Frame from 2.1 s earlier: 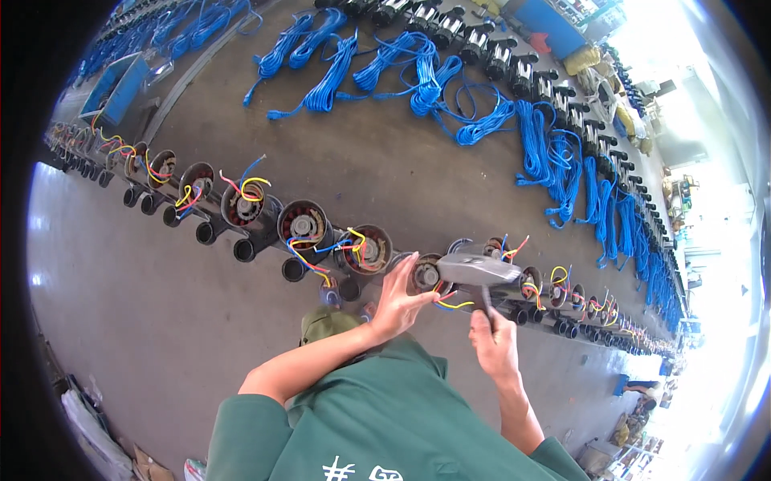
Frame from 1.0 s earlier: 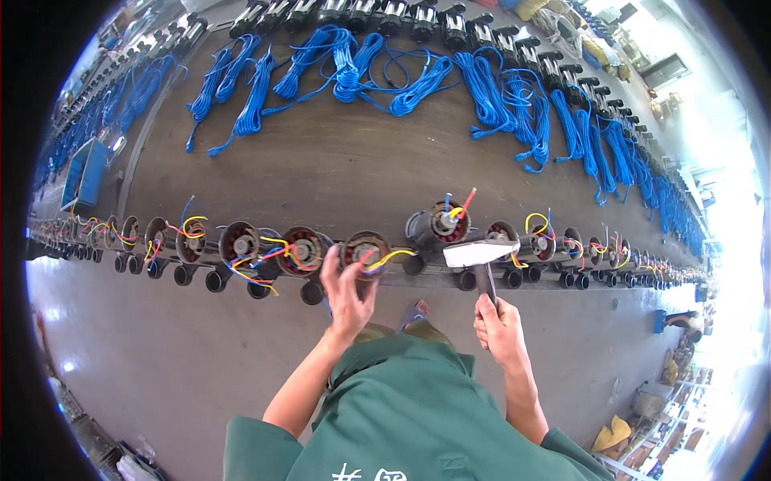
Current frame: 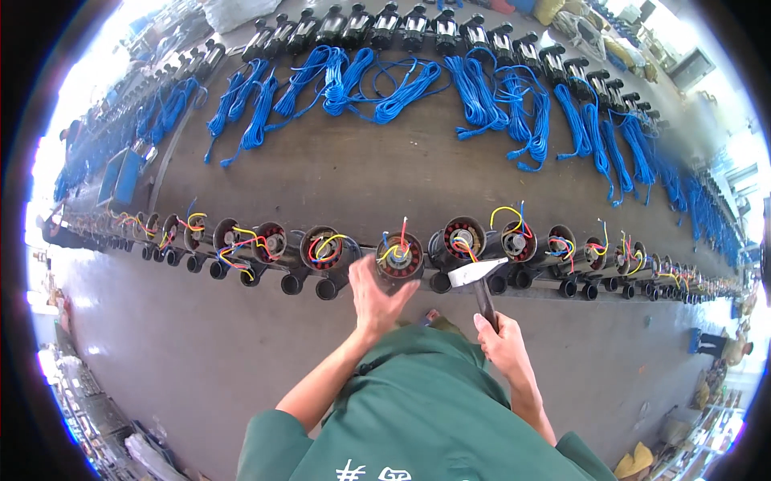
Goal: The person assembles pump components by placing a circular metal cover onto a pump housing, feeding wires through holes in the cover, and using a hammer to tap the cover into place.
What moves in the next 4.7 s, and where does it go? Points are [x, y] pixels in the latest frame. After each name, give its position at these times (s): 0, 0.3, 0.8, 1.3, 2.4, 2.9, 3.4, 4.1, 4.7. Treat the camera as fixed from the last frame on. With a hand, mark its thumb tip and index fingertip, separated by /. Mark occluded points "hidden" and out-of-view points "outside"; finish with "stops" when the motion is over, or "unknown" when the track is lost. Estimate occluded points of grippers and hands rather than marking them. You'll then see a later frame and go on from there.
steel hammer with dark handle: [478, 280] [465, 264] [418, 253] [418, 254] [457, 257] [419, 274] [490, 253] [541, 268] [544, 265]
left hand: [413, 283]/[380, 260] [407, 212]/[409, 224] [411, 196]/[408, 222] [409, 204]/[407, 227] [409, 204]/[410, 228] [409, 205]/[408, 230] [421, 281]/[415, 240] [458, 294]/[433, 261] [471, 256]/[438, 227]
right hand: [477, 317]/[481, 334] [464, 303]/[470, 318] [430, 284]/[443, 292] [431, 288]/[444, 301] [439, 291]/[450, 301] [426, 298]/[442, 303] [476, 294]/[481, 319] [532, 304]/[537, 320] [543, 302]/[547, 312]

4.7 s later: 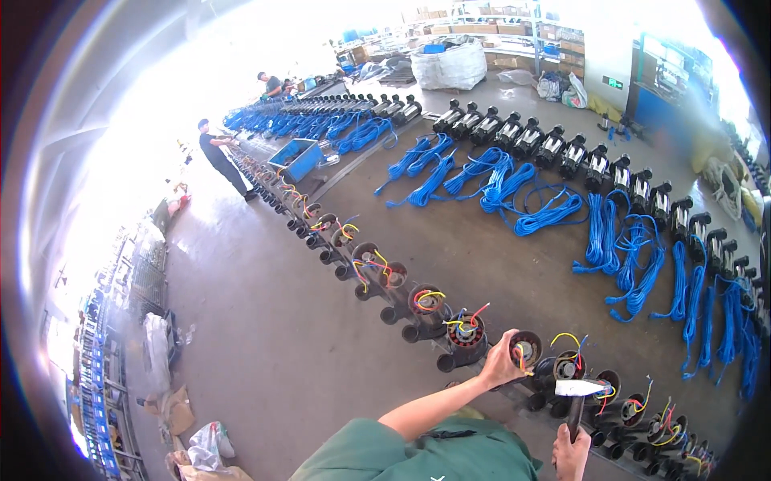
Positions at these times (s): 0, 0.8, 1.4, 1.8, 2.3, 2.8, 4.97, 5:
steel hammer with dark handle: [579, 394] [556, 367] [547, 365] [548, 374] [549, 377] [523, 378] [574, 389] [578, 389]
black pump housing with wires: [524, 349] [513, 361] [509, 362] [510, 361] [510, 363] [509, 365] [506, 354] [506, 354]
black pump housing with wires: [569, 367] [569, 367] [569, 367] [569, 367] [569, 367] [569, 367] [552, 386] [552, 388]
left hand: [531, 366]/[518, 330] [515, 385]/[502, 369] [510, 386]/[497, 370] [508, 385]/[495, 369] [510, 387]/[497, 370] [512, 386]/[500, 366] [565, 347]/[567, 369] [565, 347]/[568, 368]
right hand: [560, 424]/[561, 437] [536, 394]/[538, 409] [531, 392]/[533, 405] [528, 398]/[532, 404] [529, 395]/[534, 404] [519, 400]/[528, 407] [564, 418]/[565, 429] [568, 418]/[567, 430]

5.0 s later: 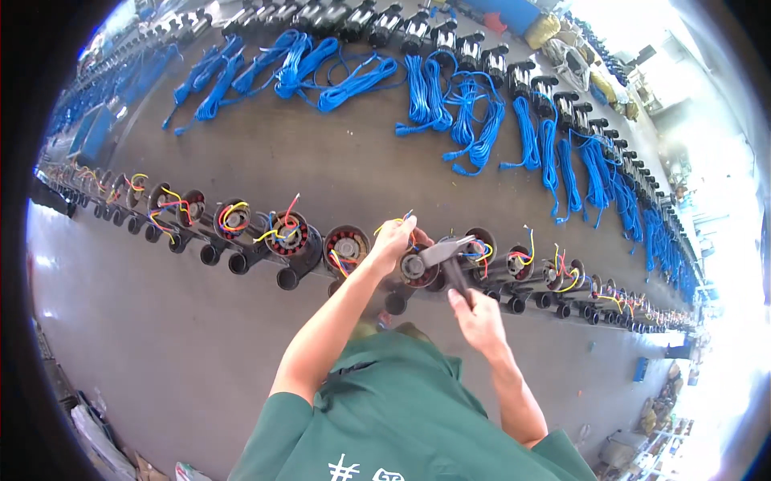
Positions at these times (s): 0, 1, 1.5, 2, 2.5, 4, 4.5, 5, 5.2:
steel hammer with dark handle: [448, 259] [484, 290] [474, 277] [473, 267] [473, 260] [502, 272] [539, 315] [552, 308] [555, 313]
left hand: [414, 216]/[426, 238] [429, 268]/[423, 240] [424, 264]/[418, 242] [426, 228]/[430, 243] [429, 226]/[433, 242] [425, 280]/[420, 236] [412, 291]/[382, 267] [463, 281]/[454, 254] [455, 276]/[427, 245]
right hand: [453, 294]/[457, 306] [468, 320]/[467, 337] [464, 314]/[467, 331] [464, 305]/[466, 318] [456, 297]/[459, 306] [495, 306]/[492, 327] [534, 341]/[530, 358] [547, 334]/[546, 349] [549, 339]/[547, 353]

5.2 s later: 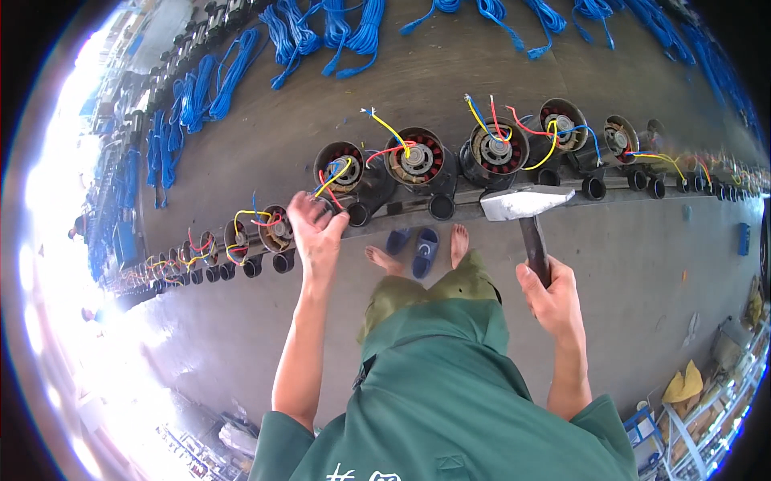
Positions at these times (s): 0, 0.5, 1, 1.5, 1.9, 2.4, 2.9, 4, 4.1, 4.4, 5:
steel hammer with dark handle: [528, 212] [485, 232] [438, 219] [364, 193] [370, 190] [387, 197] [375, 199] [423, 207] [433, 211] [502, 229] [531, 222]
black pump housing with wires: [340, 167] [342, 172] [336, 218] [338, 217] [337, 219] [343, 217] [344, 215] [333, 218] stops
left hand: [343, 212]/[307, 192] [377, 180]/[331, 154] [382, 220]/[324, 207] [383, 224]/[343, 219] [382, 228]/[346, 231] [382, 229]/[351, 231] [384, 225]/[352, 228] [372, 222]/[319, 211] [371, 222]/[314, 210] [385, 266]/[388, 262] [449, 173]/[400, 154]
right hand: [516, 265]/[530, 285] [473, 286]/[483, 304] [436, 273]/[454, 293] [371, 262]/[399, 271] [375, 254]/[398, 267] [383, 247]/[404, 249] [384, 239]/[409, 242] [429, 266]/[451, 284] [437, 268]/[458, 286] [498, 277]/[513, 295] [528, 276]/[536, 295]

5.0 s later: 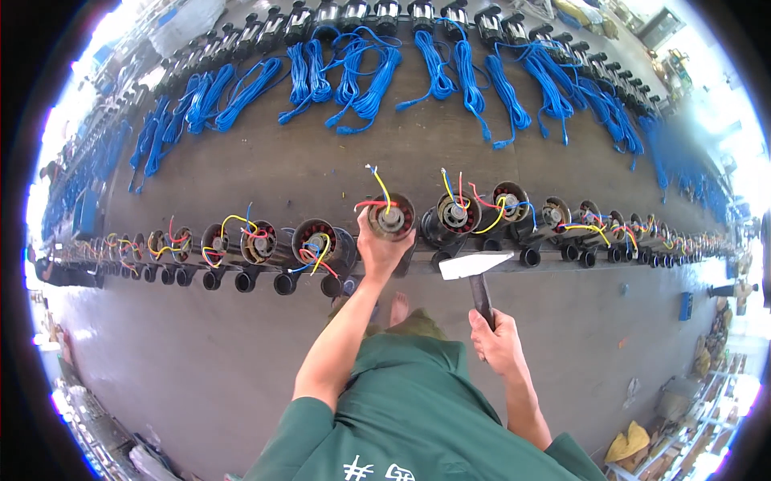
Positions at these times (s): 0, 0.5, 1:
steel hammer with dark handle: [476, 272] [458, 258] [414, 255]
black pump housing with wires: [390, 216] [387, 251] [386, 251]
left hand: [412, 232]/[376, 208] [401, 245]/[379, 221] [383, 197]/[407, 224]
right hand: [471, 313]/[476, 332] [455, 300]/[464, 318] [418, 286]/[432, 295]

